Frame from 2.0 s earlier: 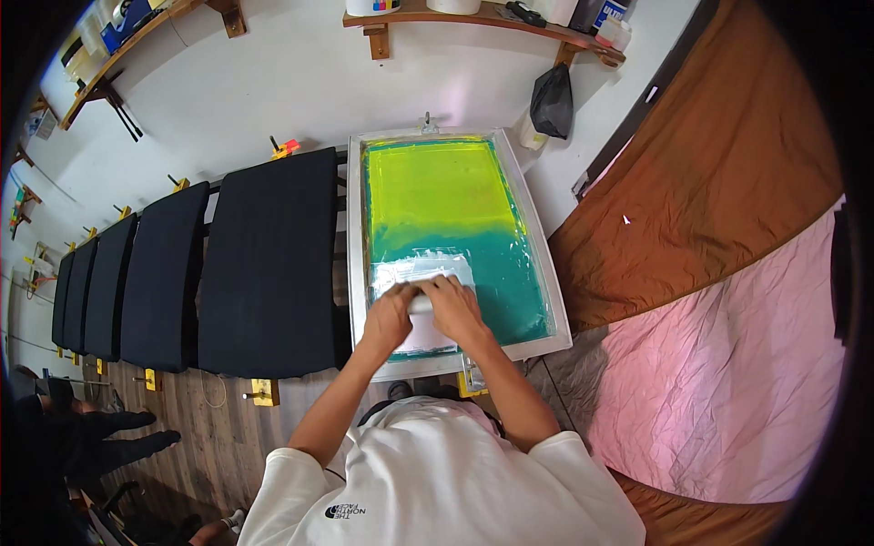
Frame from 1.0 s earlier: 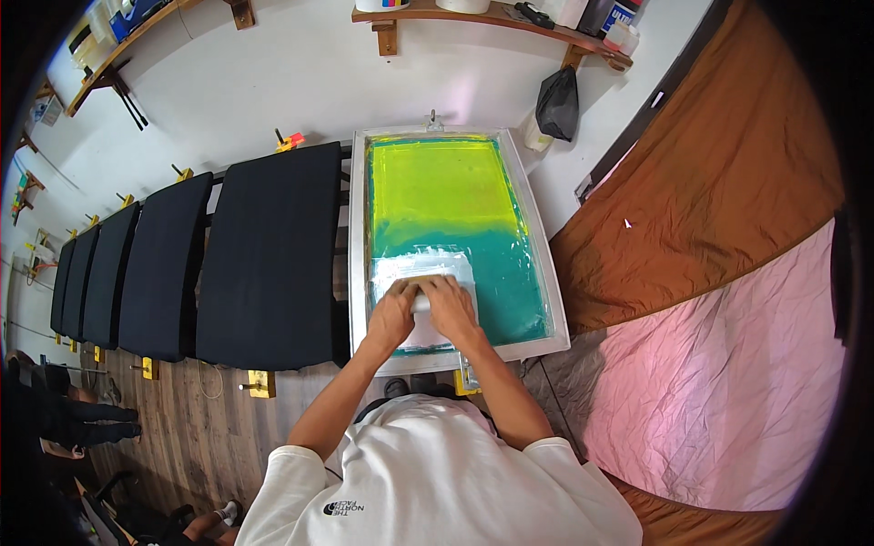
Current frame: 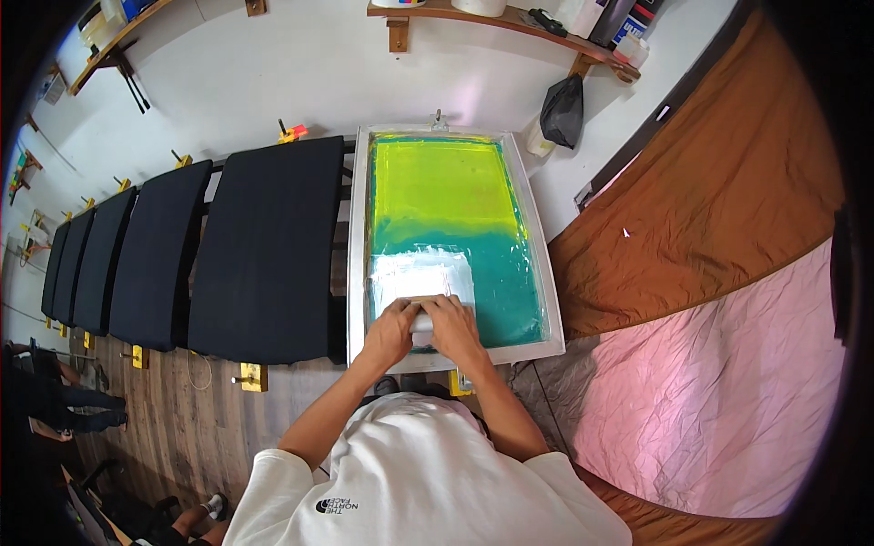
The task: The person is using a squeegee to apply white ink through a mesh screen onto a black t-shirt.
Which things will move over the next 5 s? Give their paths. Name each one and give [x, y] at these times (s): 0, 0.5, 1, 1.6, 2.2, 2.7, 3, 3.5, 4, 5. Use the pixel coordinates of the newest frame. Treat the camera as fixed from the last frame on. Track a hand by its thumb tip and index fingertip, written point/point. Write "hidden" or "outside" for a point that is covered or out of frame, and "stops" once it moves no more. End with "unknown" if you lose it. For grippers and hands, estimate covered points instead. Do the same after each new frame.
squeegee with metal handle: [422, 314] [427, 314] [429, 306] [427, 326] [427, 313] [425, 320] [427, 321] [425, 326] [430, 337] [428, 336]
left hand: [403, 328]/[417, 303] [407, 327]/[419, 305] [410, 329]/[421, 301] [410, 336]/[421, 314] [409, 330]/[420, 308] [406, 337]/[418, 313] [408, 340]/[421, 316] [406, 345]/[420, 322] stops
right hand: [439, 325]/[424, 305] [446, 321]/[429, 300] [446, 323]/[431, 300] [446, 339]/[430, 317] [446, 329]/[430, 308] [444, 335]/[429, 313] [444, 338]/[430, 316] [441, 343]/[429, 320] [447, 346]/[429, 321] [444, 350]/[432, 324]

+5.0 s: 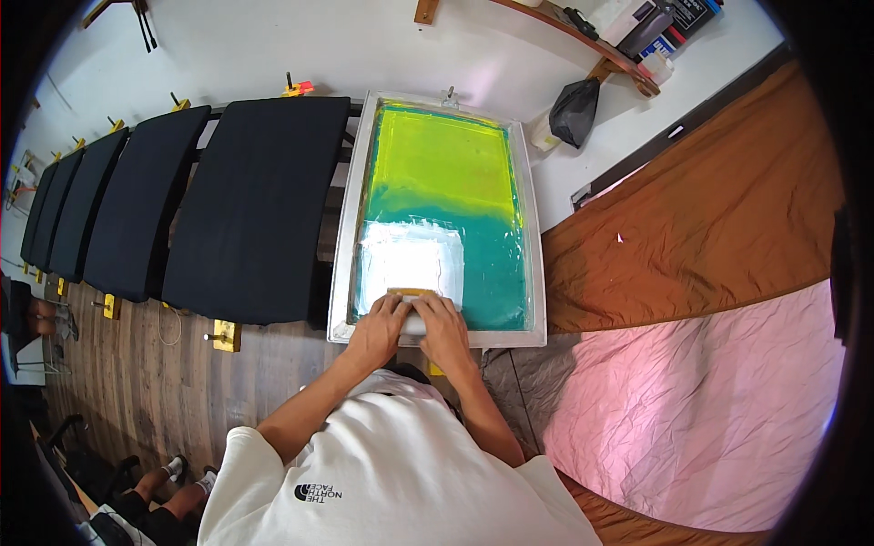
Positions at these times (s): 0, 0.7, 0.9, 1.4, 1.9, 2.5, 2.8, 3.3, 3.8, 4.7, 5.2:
squeegee with metal handle: [412, 310] [411, 312] [418, 323] [411, 318] [417, 327] [407, 257] [405, 253] [411, 259] [413, 309] [407, 252] [410, 329]
left hand: [393, 323]/[407, 300] [392, 329]/[404, 303] [394, 341]/[409, 315] [390, 335]/[405, 310] [399, 337]/[409, 316] [389, 259]/[404, 248] [384, 256]/[402, 245] [390, 260]/[403, 252] [390, 314]/[399, 305] [390, 265]/[398, 253] [383, 334]/[405, 310]
right hand: [427, 327]/[418, 299] [428, 332]/[416, 304] [432, 340]/[419, 311] [424, 343]/[415, 314] [432, 336]/[422, 314] [425, 263]/[414, 248] [422, 261]/[415, 248] [423, 268]/[415, 252] [427, 318]/[416, 300] [427, 269]/[418, 258] [432, 339]/[418, 318]

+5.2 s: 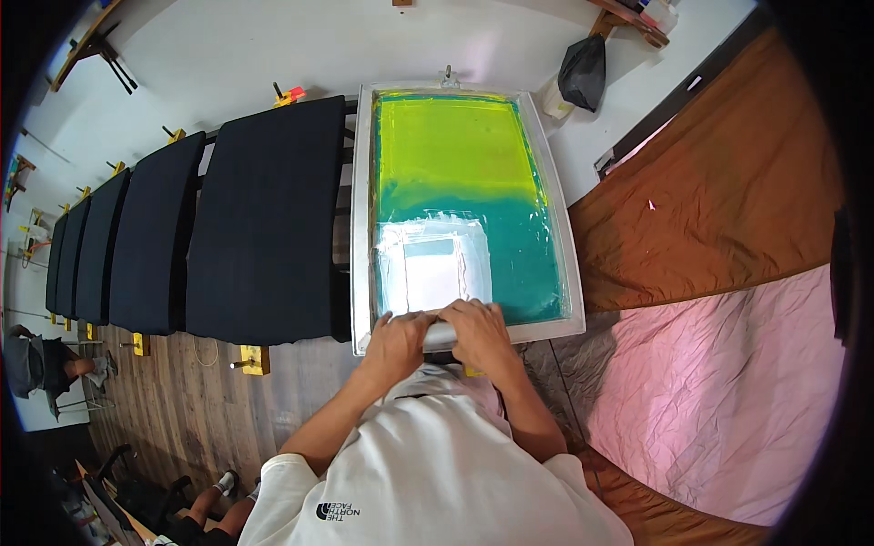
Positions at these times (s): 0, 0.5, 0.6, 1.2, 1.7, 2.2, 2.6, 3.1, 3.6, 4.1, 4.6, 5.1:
squeegee with metal handle: [438, 332] [434, 277] [436, 300] [430, 253] [430, 309] [428, 237] [434, 270] [434, 289] [432, 262] [439, 274] [438, 326] [435, 258]
left hand: [410, 340]/[431, 312] [409, 284]/[429, 266] [412, 312]/[428, 291] [406, 263]/[422, 245] [410, 317]/[425, 299] [407, 247]/[419, 233] [412, 282]/[421, 268] [407, 302]/[413, 290] [413, 269]/[427, 253] [417, 282]/[426, 270] [415, 336]/[430, 311] [412, 266]/[427, 251]
right hand: [463, 339]/[446, 319] [452, 280]/[440, 265] [455, 305]/[438, 288] [450, 262]/[439, 252] [453, 312]/[439, 296] [447, 247]/[434, 232] [453, 282]/[439, 266] [455, 298]/[445, 285] [453, 266]/[437, 249] [459, 279]/[446, 266] [459, 330]/[442, 310] [458, 262]/[440, 246]

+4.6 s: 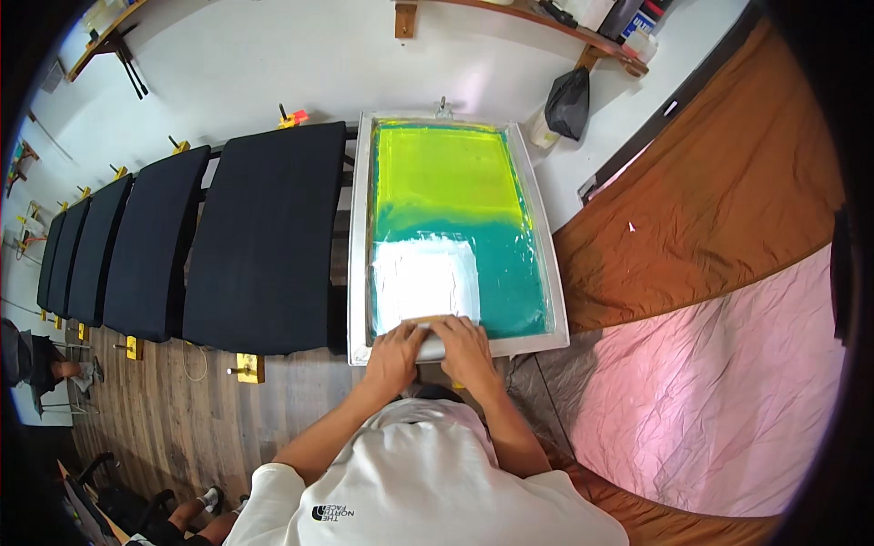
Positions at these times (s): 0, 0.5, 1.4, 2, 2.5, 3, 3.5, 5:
squeegee with metal handle: [430, 339] [428, 276] [431, 333] [427, 245] [429, 273] [435, 305] [431, 278] [419, 274]
left hand: [408, 348]/[422, 325] [407, 283]/[420, 269] [409, 341]/[425, 318] [408, 250]/[415, 241] [407, 281]/[418, 270] [412, 312]/[420, 302] [413, 287]/[431, 270] [393, 281]/[414, 263]
right hand: [450, 344]/[434, 323] [449, 280]/[433, 265] [452, 341]/[436, 315] [445, 252]/[432, 240] [446, 284]/[434, 270] [452, 316]/[440, 301] [453, 291]/[449, 278] [438, 280]/[427, 265]

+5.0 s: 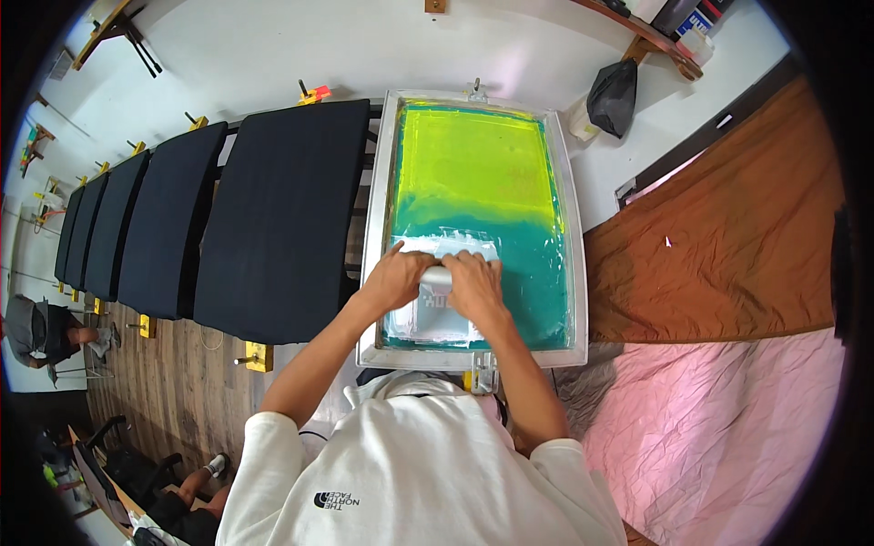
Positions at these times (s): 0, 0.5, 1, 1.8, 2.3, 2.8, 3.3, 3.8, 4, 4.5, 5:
squeegee with metal handle: [437, 274] [416, 293] [434, 320] [431, 289] [435, 279] [465, 273] [469, 323] [452, 293] [447, 295] [455, 311] [441, 273]
left hand: [408, 280]/[433, 262] [391, 306]/[403, 290] [417, 344]/[417, 324] [394, 320]/[414, 283] [419, 309]/[422, 274] [436, 290]/[453, 263] [443, 325]/[454, 314] [426, 298]/[434, 278] [431, 312]/[440, 280] [427, 322]/[451, 290] [412, 282]/[423, 271]
right hand: [457, 283]/[446, 266] [441, 296]/[425, 282] [460, 311]/[434, 309] [427, 307]/[425, 294] [456, 296]/[433, 280] [485, 286]/[460, 263] [482, 339]/[477, 319] [464, 307]/[449, 283] [465, 318]/[449, 288] [473, 324]/[457, 299] [457, 285]/[445, 268]

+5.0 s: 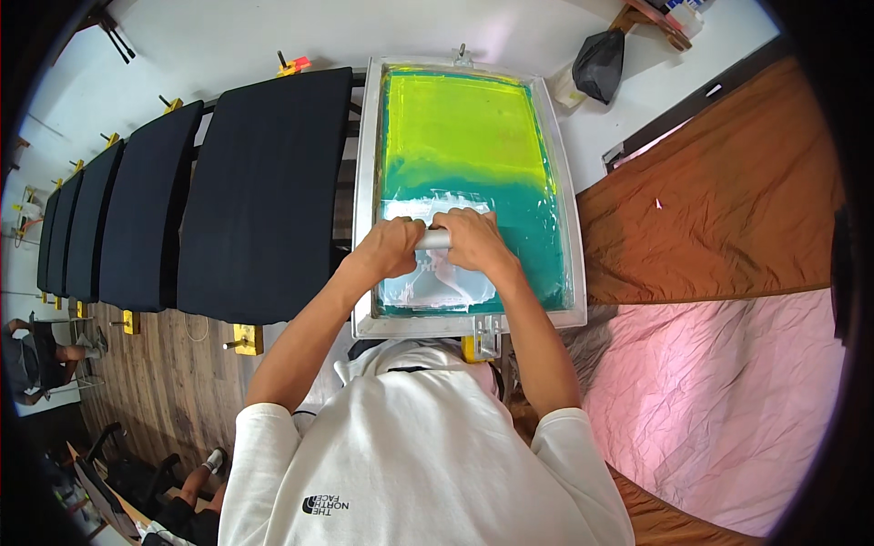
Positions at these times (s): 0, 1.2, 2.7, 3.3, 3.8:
squeegee with metal handle: [434, 238] [446, 280] [443, 260] [441, 225] [439, 304]
left hand: [405, 248]/[415, 236] [421, 293]/[430, 277] [419, 268]/[433, 250] [415, 231]/[432, 219] [412, 314]/[431, 295]
right hand: [451, 249]/[438, 232] [468, 286]/[451, 268] [463, 267]/[442, 247] [464, 237]/[447, 222] [464, 308]/[446, 291]

